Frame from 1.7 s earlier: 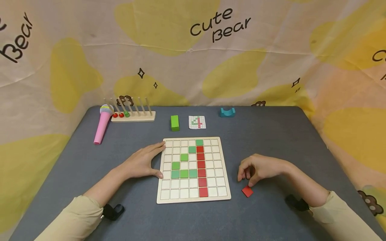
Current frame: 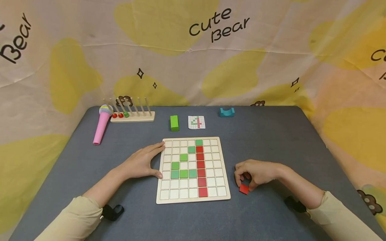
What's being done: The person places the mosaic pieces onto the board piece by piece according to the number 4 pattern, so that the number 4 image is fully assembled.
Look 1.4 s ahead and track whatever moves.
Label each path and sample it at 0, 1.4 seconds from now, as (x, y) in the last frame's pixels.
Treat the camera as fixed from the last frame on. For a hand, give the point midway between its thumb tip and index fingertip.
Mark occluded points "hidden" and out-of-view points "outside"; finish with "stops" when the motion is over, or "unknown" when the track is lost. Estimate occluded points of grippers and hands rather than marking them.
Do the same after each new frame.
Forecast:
red square mosaic tile: (244, 189) (215, 170)
right hand: (243, 190) (213, 169)

